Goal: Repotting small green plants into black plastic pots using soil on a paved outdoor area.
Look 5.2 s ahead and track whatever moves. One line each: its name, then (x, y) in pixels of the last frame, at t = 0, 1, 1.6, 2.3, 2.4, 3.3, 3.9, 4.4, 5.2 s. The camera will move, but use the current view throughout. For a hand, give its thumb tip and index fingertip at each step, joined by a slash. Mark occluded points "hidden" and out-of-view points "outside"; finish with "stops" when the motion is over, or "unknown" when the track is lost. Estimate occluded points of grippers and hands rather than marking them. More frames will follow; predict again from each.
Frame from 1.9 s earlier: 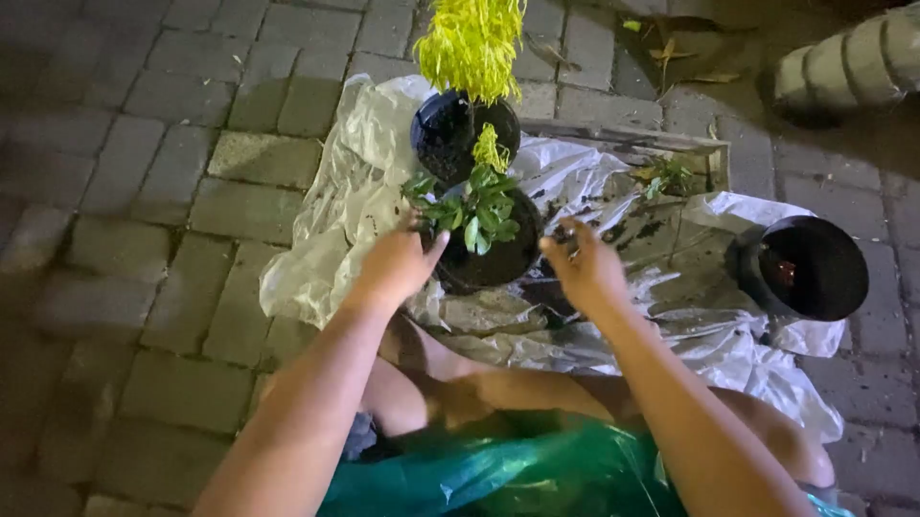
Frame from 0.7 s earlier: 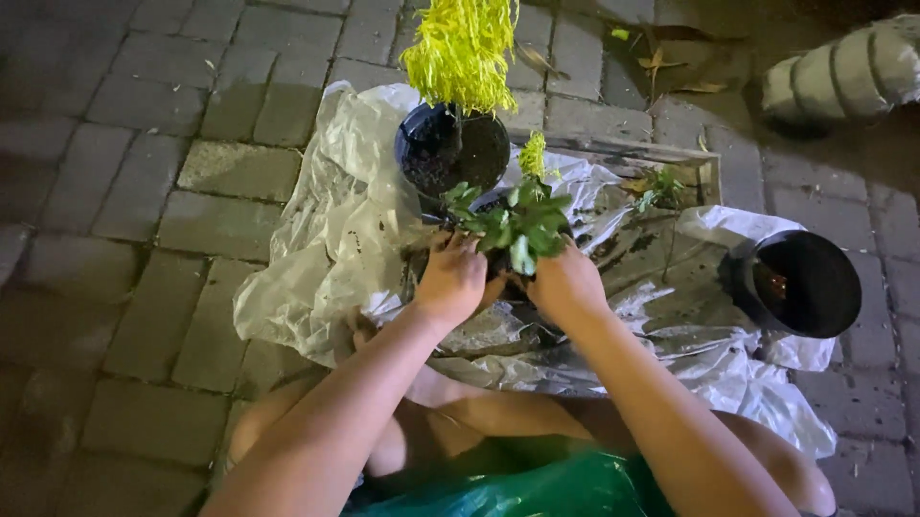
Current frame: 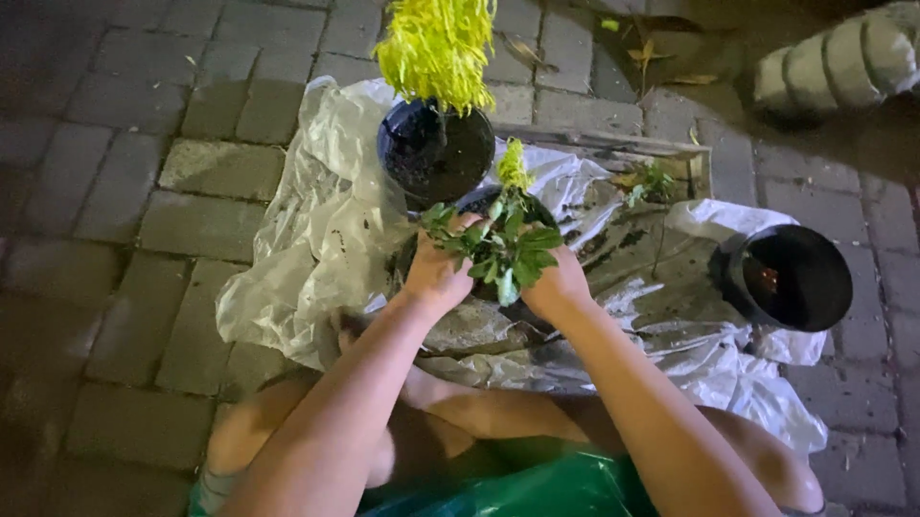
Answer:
dark green leafy plant with root ball: (496, 247) (512, 251) (498, 237) (459, 208) (453, 211) (429, 247) (419, 187) (453, 176) (553, 175)
black plastic pot with soil: (489, 244) (489, 244) (489, 244) (511, 230) (515, 232) (520, 237) (513, 238) (505, 242) (491, 254)
left hand: (465, 255)/(477, 244) (481, 245)/(497, 231) (474, 235)/(488, 227) (496, 240)/(489, 224) (490, 243)/(480, 225) (502, 237)/(492, 228) (497, 244)/(494, 221) (506, 245)/(486, 209) (508, 240)/(488, 202)
right hand: (507, 273)/(517, 251) (497, 251)/(499, 242) (544, 245)/(551, 227) (494, 279)/(517, 242) (497, 274)/(521, 245) (489, 262)/(510, 220) (483, 271)/(503, 226) (502, 265)/(520, 228) (526, 248)/(540, 214)

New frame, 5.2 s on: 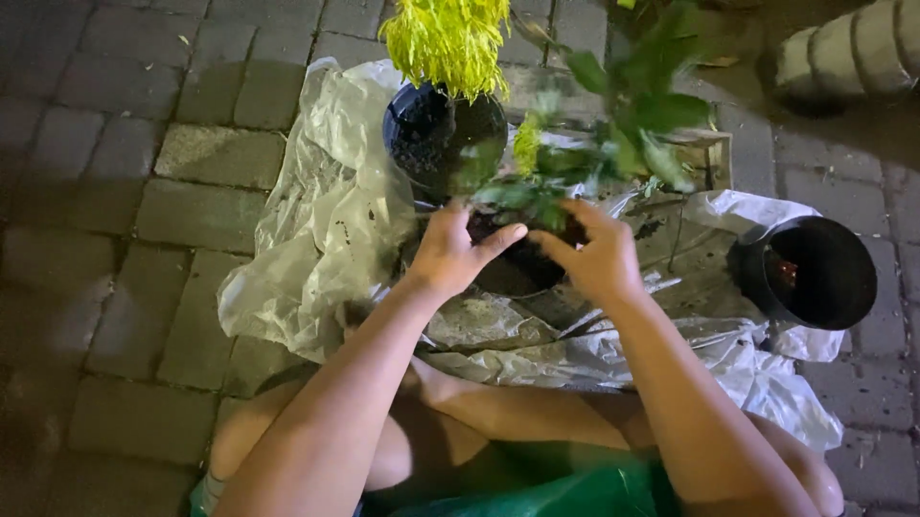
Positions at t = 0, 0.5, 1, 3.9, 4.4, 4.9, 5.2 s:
dark green leafy plant with root ball: (575, 165) (671, 146) (673, 135) (581, 156) stops
left hand: (525, 233)/(503, 192) (522, 240)/(518, 201) (523, 265)/(523, 227) unknown
right hand: (540, 240)/(555, 205) (607, 230)/(604, 207) (624, 224)/(629, 222) (398, 398)/(385, 345) (369, 319)/(360, 295) (612, 236)/(591, 246) (541, 233)/(550, 216)

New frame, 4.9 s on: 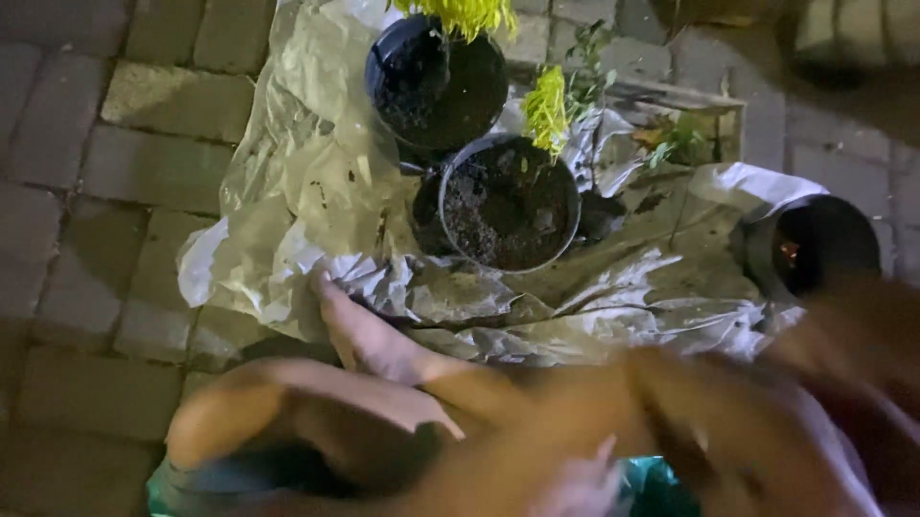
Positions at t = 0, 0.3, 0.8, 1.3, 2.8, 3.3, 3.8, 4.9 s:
small yellow-green seedling: (546, 115) (546, 115) (546, 115) (527, 145) (627, 105) (627, 105) (627, 105) (676, 119)
left hand: (846, 490)/(832, 399) (496, 206)/(491, 188) (502, 227)/(489, 189) (512, 233)/(473, 221) (525, 279)/(505, 208) (469, 227)/(486, 206) (483, 249)/(499, 193) (528, 279)/(523, 179)
right hand: (625, 199)/(598, 210) (539, 195)/(549, 177) (522, 201)/(527, 170) (532, 195)/(533, 187) (549, 194)/(549, 180) (496, 245)/(510, 202) (532, 203)/(538, 180) (621, 165)/(636, 151)

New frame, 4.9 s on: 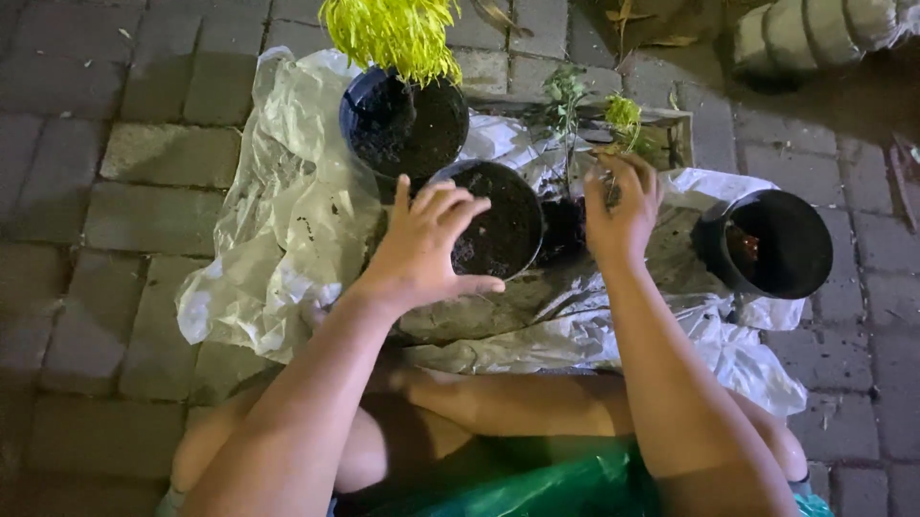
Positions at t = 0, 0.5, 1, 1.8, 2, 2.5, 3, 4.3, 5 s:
left hand: (503, 293)/(490, 201) (472, 288)/(454, 174) (481, 291)/(455, 177) (493, 277)/(467, 242) (465, 285)/(451, 253) (480, 301)/(475, 247) (452, 273)/(459, 212) (441, 277)/(454, 267) (414, 217)/(415, 190)
right hand: (583, 180)/(595, 166) (451, 244)/(457, 208) (454, 257)/(468, 234) (498, 239)/(492, 214) (495, 267)/(481, 236) (534, 209)/(528, 192) (465, 246)/(463, 233) (546, 213)/(553, 197) (432, 242)/(439, 215)

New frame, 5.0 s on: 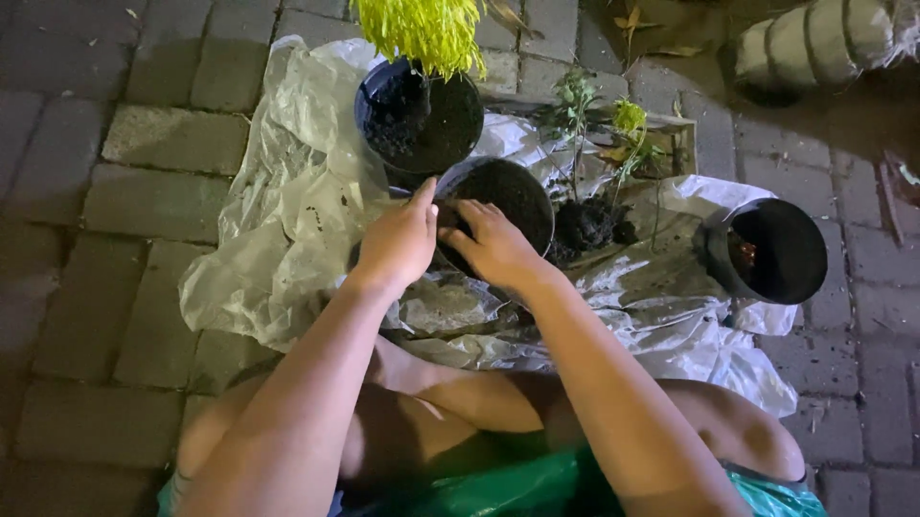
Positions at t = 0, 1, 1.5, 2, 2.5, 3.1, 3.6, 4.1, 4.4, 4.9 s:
black plastic pot with soil: (492, 215) (497, 214) (475, 225) (481, 220) (478, 221) (475, 217) (486, 222) (481, 227) (494, 234) (486, 230)
right hand: (447, 234)/(453, 208) (561, 207)/(573, 212) (473, 248)/(472, 206) (468, 262)/(474, 237) (489, 222)/(501, 219) (498, 210)/(502, 199) (461, 244)/(469, 224) (447, 262)/(459, 229) (452, 250)/(460, 238) (460, 236)/(452, 212)

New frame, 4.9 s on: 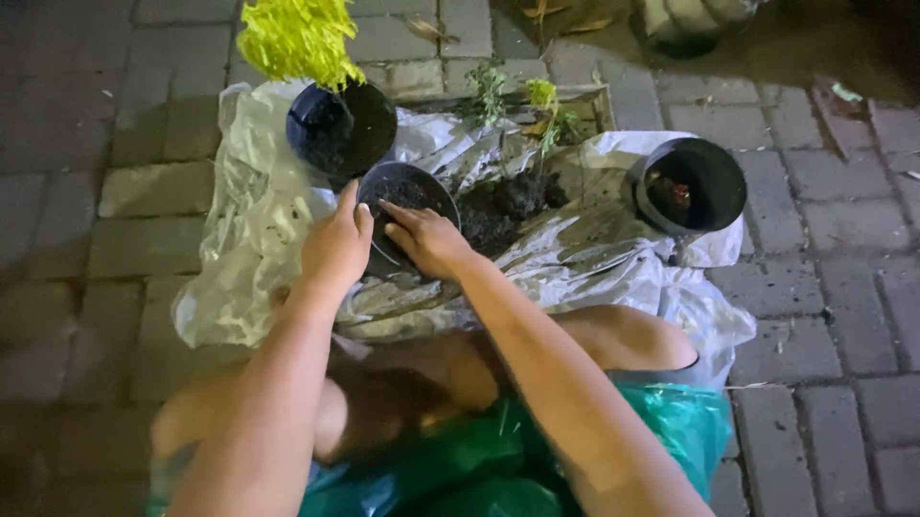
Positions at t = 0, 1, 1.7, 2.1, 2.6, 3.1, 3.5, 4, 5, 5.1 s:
black plastic pot with soil: (402, 215) (405, 206) (396, 202) (399, 211) (395, 208) (392, 199) (401, 211) (401, 210) (398, 206) (395, 205)
left hand: (365, 206)/(356, 184) (371, 210)/(359, 181) (369, 208)/(354, 177) (389, 225)/(373, 175) (373, 210)/(362, 177) (371, 205)/(355, 190) (387, 213)/(375, 200) (391, 217)/(378, 197) (388, 210)/(377, 201) (388, 209)/(375, 194)
right hand: (389, 227)/(383, 208) (380, 221)/(373, 185) (400, 215)/(423, 216) (409, 194)/(411, 180) (393, 232)/(402, 216) (433, 206)/(445, 193) (404, 217)/(399, 190) (409, 243)/(409, 234) (420, 244)/(432, 241) (429, 235)/(442, 237)

